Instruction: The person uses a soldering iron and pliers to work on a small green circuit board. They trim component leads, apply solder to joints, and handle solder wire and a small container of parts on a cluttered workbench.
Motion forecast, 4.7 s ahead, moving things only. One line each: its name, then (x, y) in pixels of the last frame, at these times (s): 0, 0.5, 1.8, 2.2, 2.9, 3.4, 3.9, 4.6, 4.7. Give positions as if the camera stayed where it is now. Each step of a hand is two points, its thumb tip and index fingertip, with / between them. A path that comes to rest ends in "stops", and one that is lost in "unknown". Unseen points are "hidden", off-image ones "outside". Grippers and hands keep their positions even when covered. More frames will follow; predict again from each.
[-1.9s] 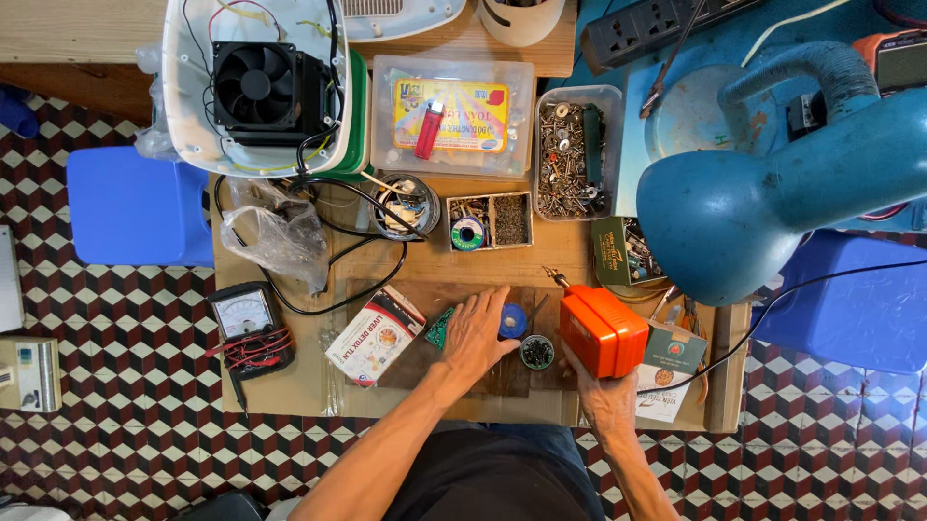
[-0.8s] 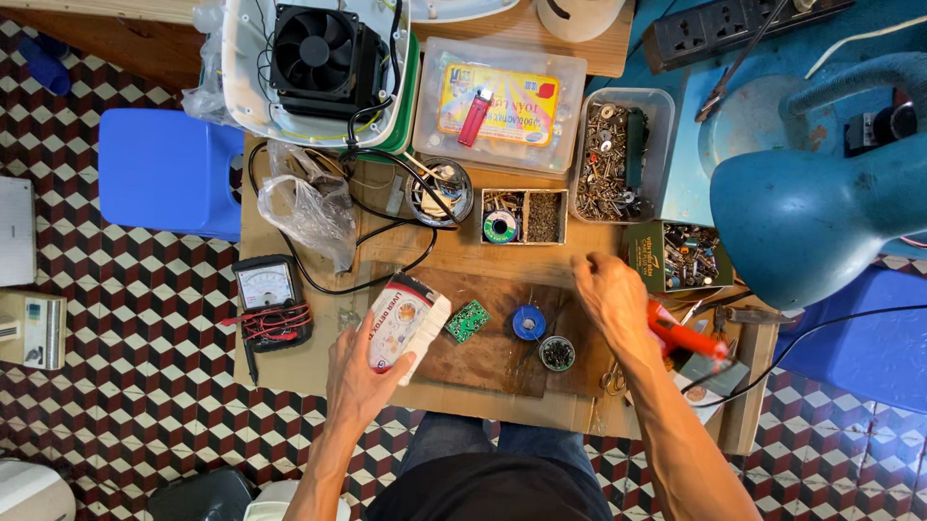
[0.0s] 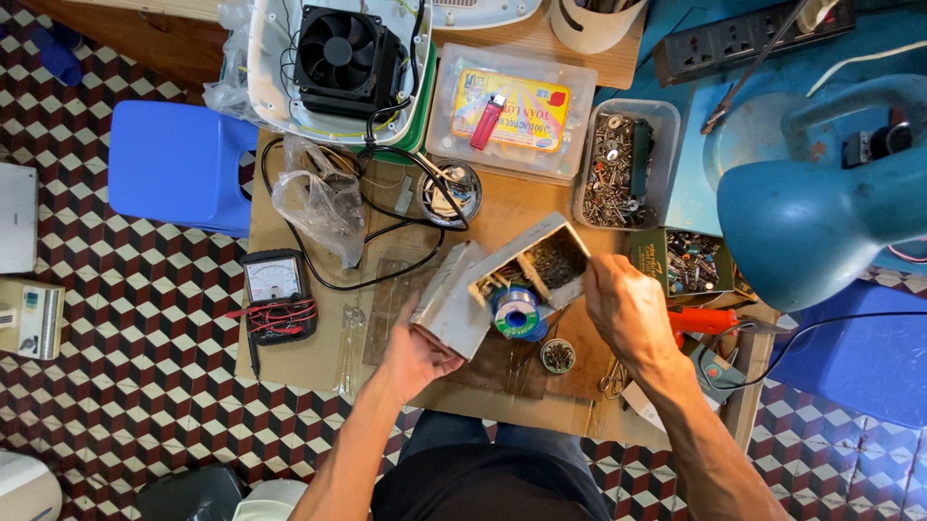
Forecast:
white and red printed box lid: (442, 292) (471, 285) hidden hidden (503, 262) hidden hidden hidden hidden
divided cardboard parts box: (524, 275) (522, 280) (518, 266) (525, 272) (539, 271) (536, 257) (515, 245) (516, 229) (516, 228)
blue solder spool with green label: (516, 311) (516, 316) (511, 305) (524, 315) (542, 316) (566, 287) (550, 255) (549, 238) (553, 239)
left hand: (412, 296)/(456, 316) (450, 281)/(485, 301) (467, 263)/(514, 282) (474, 272)/(517, 281) (480, 280)/(515, 271) (502, 270)/(486, 237) (499, 250)/(475, 237) (495, 232)/(476, 222) (493, 237)/(471, 225)
right hand: (589, 271)/(595, 272) (582, 278)/(587, 268) (574, 259)/(570, 240) (575, 256)/(575, 231) (594, 257)/(584, 226) (571, 235)/(576, 245) (575, 255)/(579, 217) (553, 259)/(564, 227) (555, 260)/(571, 224)

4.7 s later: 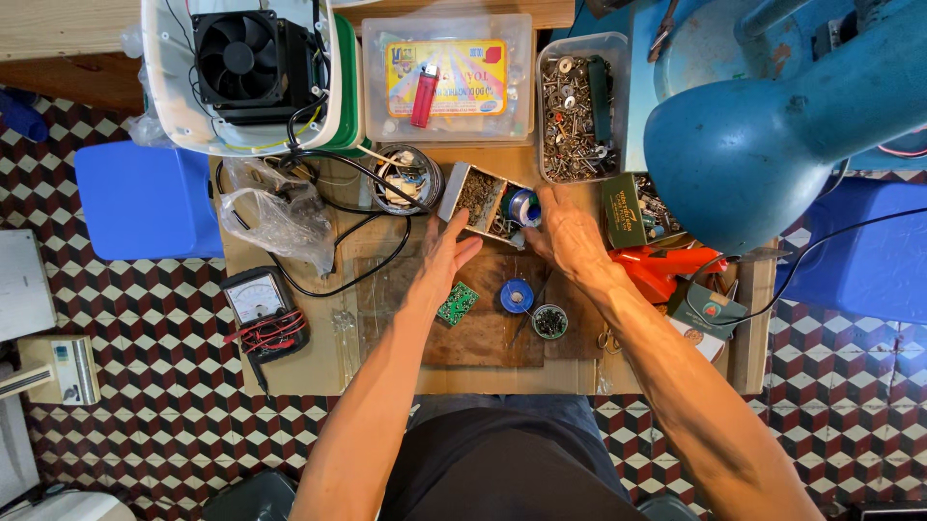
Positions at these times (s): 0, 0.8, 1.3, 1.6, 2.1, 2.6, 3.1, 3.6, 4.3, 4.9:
divided cardboard parts box: (487, 204) (505, 213) stops
blue solder spool with green label: (524, 208) (522, 236) (568, 198) outside outside hidden hidden hidden hidden hidden
blue solder spool with green label: (516, 295) (516, 295) (516, 295) (516, 295) (516, 295) (516, 295) (528, 287) (528, 307) (529, 343) (501, 314)
left hand: (463, 217)/(443, 208) (502, 254)/(505, 239) (580, 211)/(573, 170) outside outside (570, 142)/(576, 118) (528, 295)/(531, 281) (518, 305)/(512, 301) (533, 373)/(527, 369) (504, 327)/(499, 321)
right hand: (529, 231)/(540, 191) (522, 264)/(535, 224) (579, 291)/(622, 223) (558, 311)/(576, 266) (538, 321)/(531, 289) (596, 344)/(595, 323) (569, 380)/(571, 358) (562, 365)/(561, 340) (625, 285)/(617, 270) (680, 228)/(715, 217)

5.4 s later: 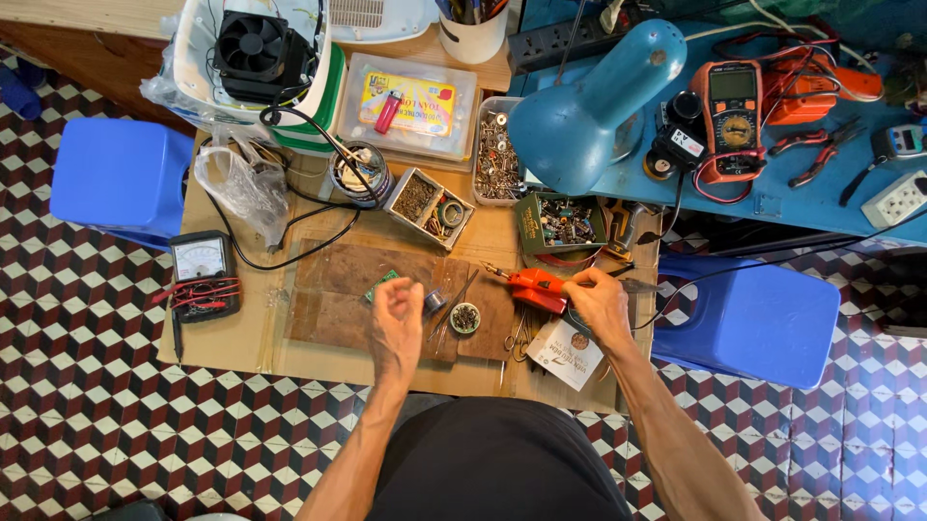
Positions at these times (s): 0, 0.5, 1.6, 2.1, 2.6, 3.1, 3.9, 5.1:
orange soldering gun: (543, 289) (524, 289) (473, 246) (446, 203) (449, 212) (451, 218) (449, 226) (544, 337)
blue solder spool with green label: (432, 302) (429, 307) (429, 307) (422, 295) (407, 290) (398, 277) (397, 267) (365, 259)
left hand: (425, 296)/(414, 293) (518, 282)/(528, 269) (413, 310)/(403, 300) (417, 302)/(423, 291) (391, 289)/(406, 286) (382, 284)/(391, 279) (390, 288)/(398, 291) (396, 319)/(374, 273)
right hand: (568, 287)/(573, 284) (555, 381)/(569, 334) (449, 263)/(458, 250) (420, 219)/(427, 226) (418, 223)/(427, 230) (419, 228)/(426, 235) (415, 236)/(421, 240) (504, 347)/(518, 319)

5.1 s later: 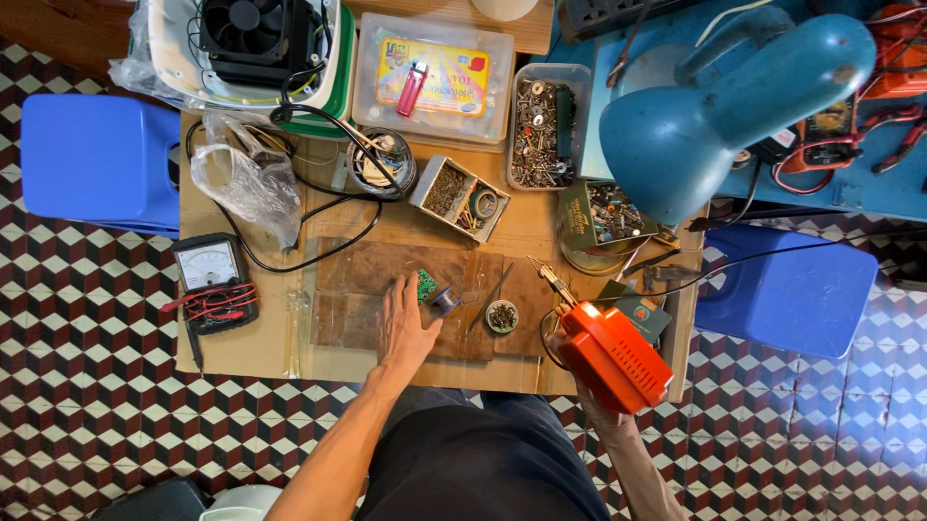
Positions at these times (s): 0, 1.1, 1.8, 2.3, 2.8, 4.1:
orange soldering gun: (611, 355) (665, 415) (592, 387) (555, 369) (557, 367) (548, 360)
small green circuit board: (424, 285) (438, 277) (406, 286) (381, 293) (381, 293) (395, 295)
left hand: (438, 322)/(413, 274) (445, 296)/(428, 256) (416, 313)/(394, 266) (457, 287)/(460, 274) (461, 297)/(453, 294) (406, 307)/(391, 263)
right hand: (567, 363)/(582, 333) (611, 416)/(615, 395) (547, 394)/(547, 385) (518, 372)/(522, 372) (520, 369)/(521, 368) (513, 365)/(516, 368)

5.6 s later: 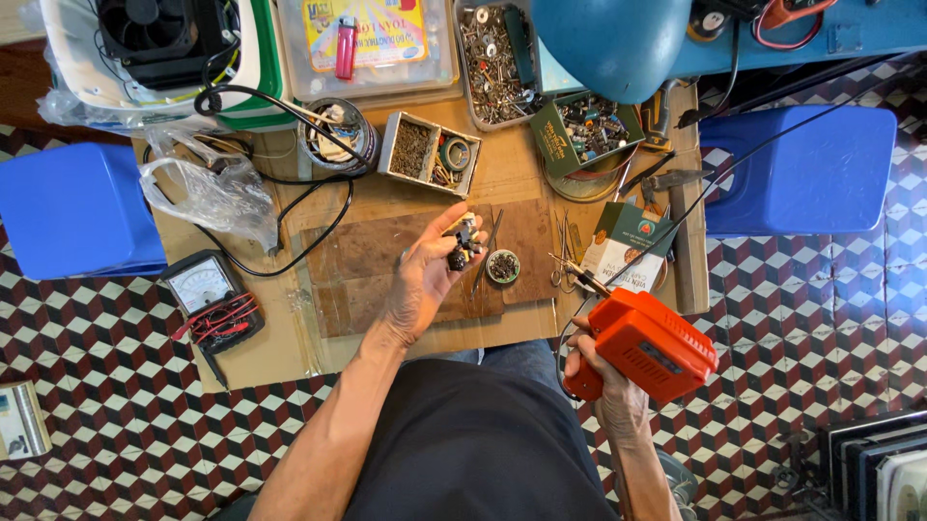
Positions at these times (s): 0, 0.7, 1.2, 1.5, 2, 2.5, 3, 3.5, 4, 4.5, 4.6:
orange soldering gun: (647, 344) (623, 295) (574, 300) (573, 301) (568, 301) (569, 303) (569, 303) (573, 300) (574, 303) (573, 316) (577, 321)
small green circuit board: (463, 242) (462, 217) (437, 248) (433, 250) (430, 250) (429, 251) (431, 253) (432, 256) stops
left hand: (445, 238)/(463, 208) (424, 196)/(473, 192) (405, 228)/(448, 226) (400, 229)/(444, 227) (397, 230)/(442, 228) (396, 231)/(442, 229) (398, 233)/(443, 232) (400, 234)/(444, 234) (400, 238)/(443, 237) (408, 239)/(448, 237) (410, 239)/(448, 235)
right hand: (582, 344)/(590, 320) (578, 311)/(577, 309) (541, 314)/(541, 315) (538, 316)/(540, 316) (534, 317)/(536, 315) (535, 319)/(537, 319) (535, 318)/(537, 317) (537, 313)/(540, 312) (538, 318)/(541, 313) (538, 329)/(549, 318) (543, 335)/(551, 320)

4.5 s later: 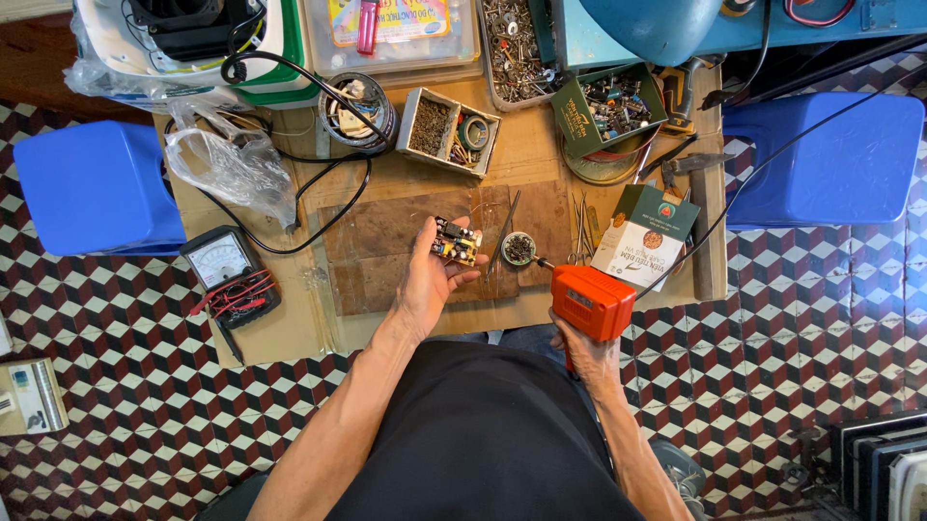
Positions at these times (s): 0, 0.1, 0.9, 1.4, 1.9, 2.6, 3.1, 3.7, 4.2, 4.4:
orange soldering gun: (591, 302) (594, 308) (701, 330) (685, 250) (687, 237) (692, 229) stops
small green circuit board: (456, 242) (456, 241) (540, 199) hidden hidden (545, 164) (549, 163) (546, 156) (546, 164) (542, 170)
left hand: (428, 222)/(467, 220) (430, 222)/(467, 218) (510, 164)/(555, 175) (445, 319)/(663, 356) unknown
right hand: (555, 315)/(565, 304) (559, 321)/(568, 307) (634, 318)/(656, 280) (632, 264)/(629, 253) (629, 245)/(635, 222) (631, 240)/(635, 213) stops

